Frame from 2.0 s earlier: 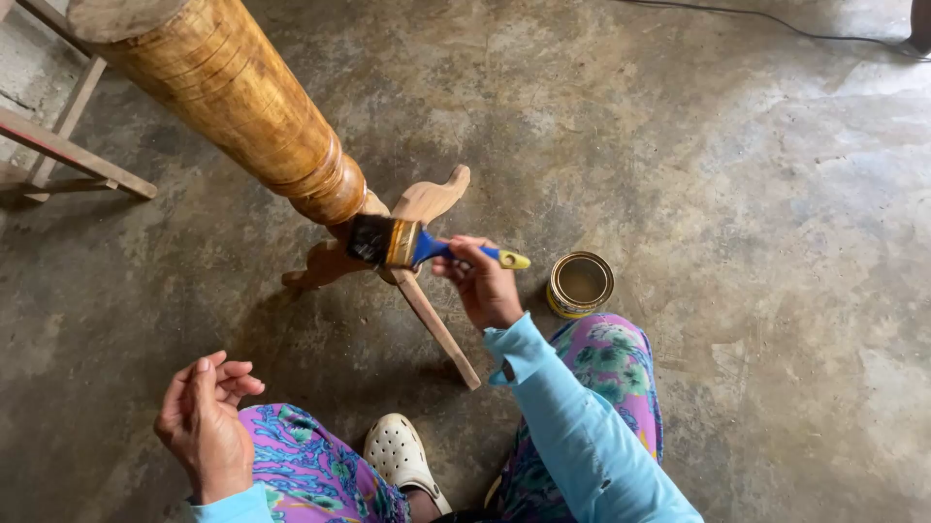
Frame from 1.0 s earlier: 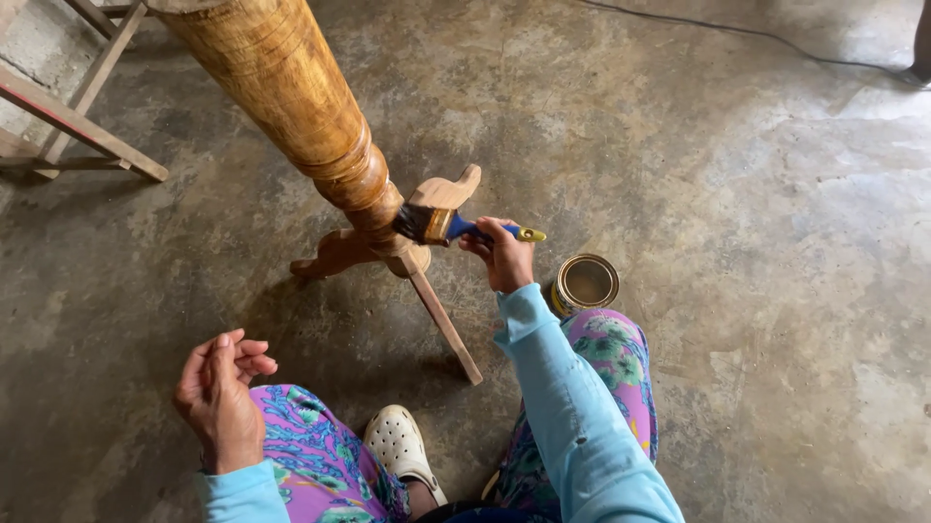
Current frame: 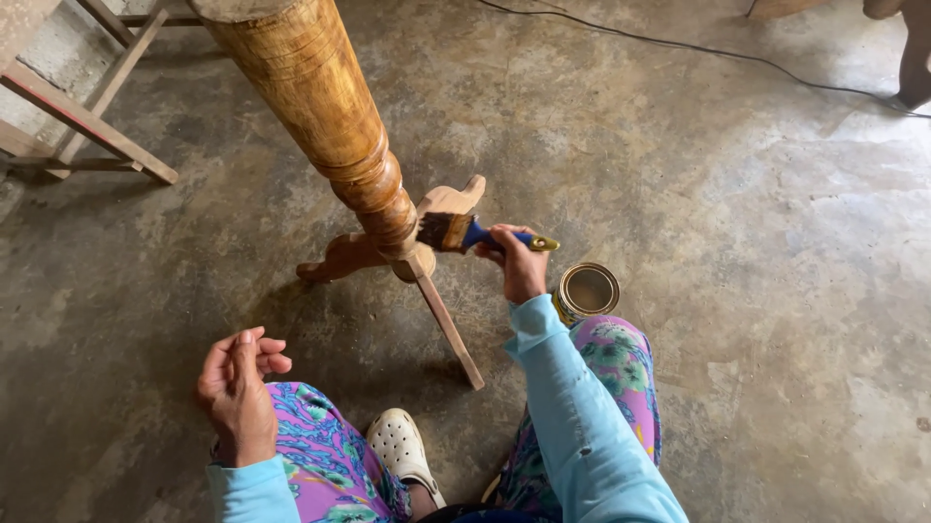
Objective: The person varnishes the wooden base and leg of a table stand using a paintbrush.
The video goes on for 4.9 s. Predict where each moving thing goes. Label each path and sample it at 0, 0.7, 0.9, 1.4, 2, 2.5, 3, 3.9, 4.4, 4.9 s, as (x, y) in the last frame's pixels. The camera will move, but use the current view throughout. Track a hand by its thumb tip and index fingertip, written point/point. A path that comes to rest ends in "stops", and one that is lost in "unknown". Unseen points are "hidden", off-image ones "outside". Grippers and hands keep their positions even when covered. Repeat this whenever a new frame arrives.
blue-handled paintbrush: (474, 234) (458, 243) (461, 228) (474, 225) (465, 248) (466, 245) (472, 235) (480, 244) (481, 218) (477, 210)
left hand: (244, 335)/(259, 332) (248, 336)/(262, 332) (250, 336)/(265, 333) (263, 330)/(277, 327) (270, 330)/(283, 327) (270, 331)/(283, 328) (270, 331)/(282, 329) (260, 335)/(274, 332) stops
right hand: (499, 228)/(502, 228) (489, 238)/(488, 238) (489, 229)/(490, 229) (500, 225)/(501, 224) (491, 249)/(490, 248) (492, 249)/(491, 247) (503, 239)/(500, 239) (510, 238)/(505, 238) (512, 218)/(511, 221) (506, 197)/(508, 196)

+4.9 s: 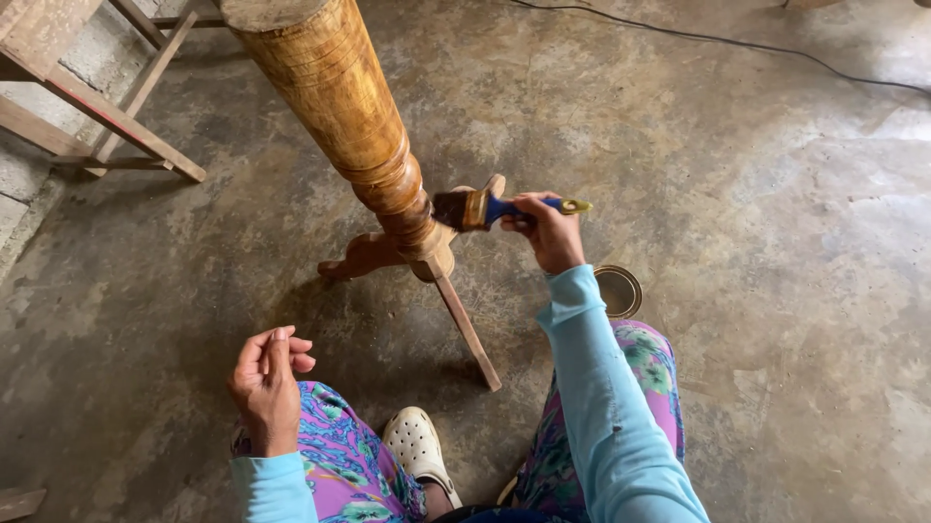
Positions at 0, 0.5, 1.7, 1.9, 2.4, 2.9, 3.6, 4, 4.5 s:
blue-handled paintbrush: (493, 211) (510, 208) (486, 249) (468, 259) (470, 251) (465, 262) (447, 286) (472, 268) (472, 265)
right hand: (523, 199)/(525, 198) (539, 202)/(540, 202) (511, 254)/(512, 252) (492, 265)/(491, 262) (496, 256)/(496, 254) (492, 266)/(492, 265) (477, 289)/(474, 290) (496, 274)/(493, 277) (496, 275)/(496, 275)

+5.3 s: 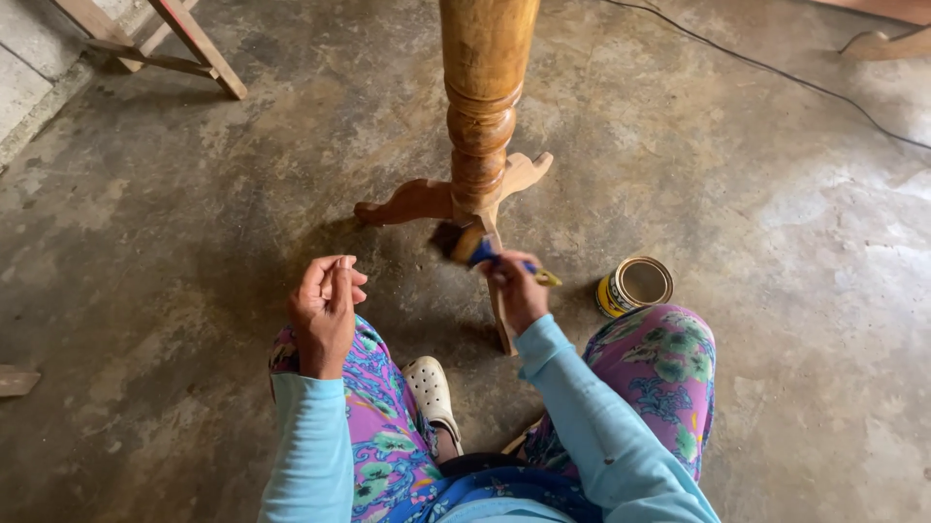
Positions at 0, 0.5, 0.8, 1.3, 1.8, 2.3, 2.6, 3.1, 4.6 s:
blue-handled paintbrush: (483, 251) (557, 217) (503, 238) (576, 226) (552, 226) (637, 206) (689, 216) (707, 218) (542, 152)
wooden three-footed table stand: (482, 119) (482, 119) (482, 119) (482, 119) (482, 119) (482, 119) (482, 119) (482, 101) (447, 88)
left hand: (345, 263)/(354, 260) (346, 269)/(353, 265) (343, 267)/(351, 265) (360, 266)/(368, 261) (384, 264)/(388, 261) (449, 280)/(447, 284) (517, 256)/(489, 256) (506, 239)/(490, 246) (430, 288)/(418, 256)
right hand: (508, 259)/(509, 258) (576, 226)/(582, 227) (526, 243)/(529, 245) (597, 237)/(601, 238) (574, 235)/(573, 232) (670, 217)/(665, 216) (721, 232)/(721, 228) (742, 236)/(742, 233) (573, 165)/(569, 163)

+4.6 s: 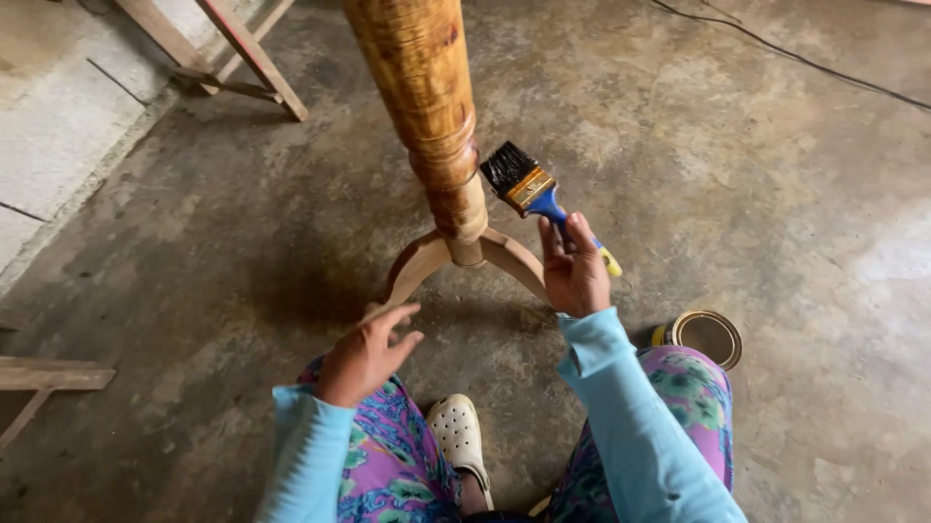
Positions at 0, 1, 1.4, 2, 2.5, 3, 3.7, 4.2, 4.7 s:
blue-handled paintbrush: (545, 203) (535, 205) (540, 216) (527, 221) (503, 229) (536, 226) (503, 217) stops
left hand: (422, 344)/(414, 308) (398, 325)/(397, 308) (391, 329)/(392, 313) (382, 334)/(383, 318) (399, 331)/(399, 315) (387, 334)/(389, 316) stops
right hand: (578, 219)/(575, 216) (565, 228)/(569, 222) (567, 234)/(571, 234) (556, 235)/(555, 231) (533, 247)/(536, 242) (557, 241)/(561, 240) (531, 231)/(532, 226) stops

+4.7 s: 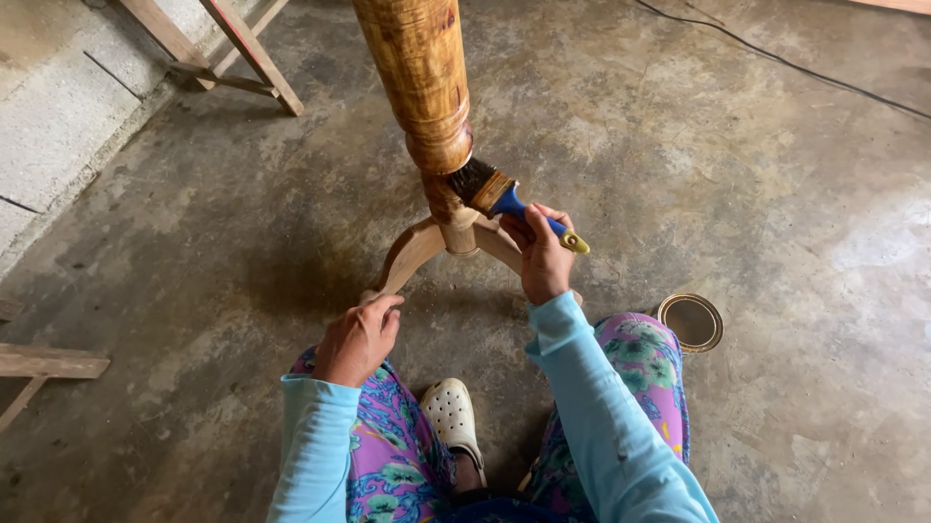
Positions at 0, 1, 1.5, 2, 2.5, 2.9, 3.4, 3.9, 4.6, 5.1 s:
blue-handled paintbrush: (509, 203) (512, 202) (533, 210) (476, 238) (477, 237) (538, 216) (519, 223) (539, 216) (526, 219) (470, 254)
right hand: (534, 211)/(539, 209) (532, 212)/(539, 213) (556, 216)/(560, 217) (499, 241)/(505, 240) (500, 240)/(506, 239) (567, 211)/(573, 213) (541, 219)/(526, 213) (562, 218)/(554, 212) (549, 226)/(540, 217) (492, 248)/(481, 243)

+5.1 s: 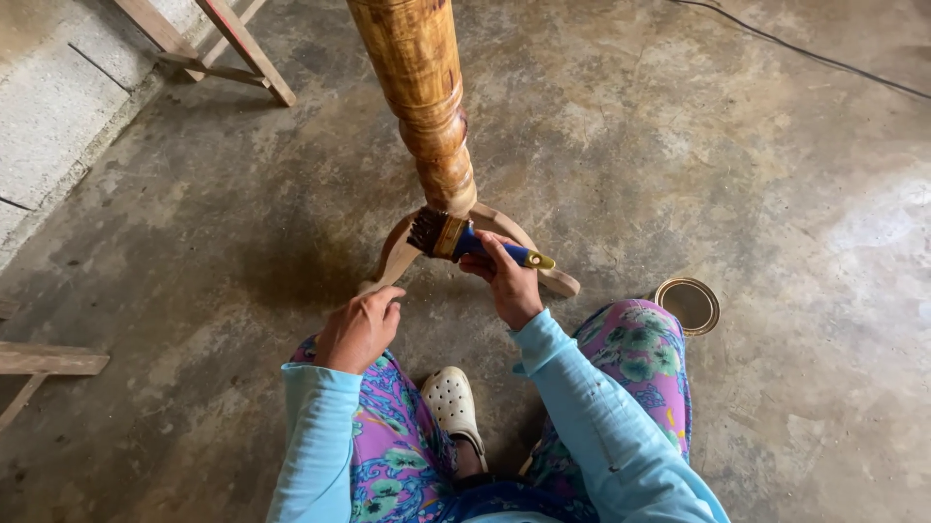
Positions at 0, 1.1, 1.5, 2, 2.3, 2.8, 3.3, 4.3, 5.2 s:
blue-handled paintbrush: (468, 243) (503, 216) (555, 208) (465, 249) (525, 208) (542, 218) (504, 229) (468, 244) (503, 193)
left hand: (397, 305)/(399, 291) (389, 308)/(392, 294) (375, 297)/(379, 285) (375, 297)/(380, 284) (375, 299)/(380, 286) (381, 301)/(385, 287) (382, 299)/(385, 287) (385, 302)/(389, 288) (388, 298)/(393, 285)
right hand: (491, 236)/(479, 232) (524, 217)/(515, 209) (575, 207)/(568, 199) (489, 245)/(480, 240) (547, 210)/(540, 204) (560, 218)/(553, 212) (525, 233)/(517, 221) (488, 247)/(482, 238) (525, 201)/(521, 191)

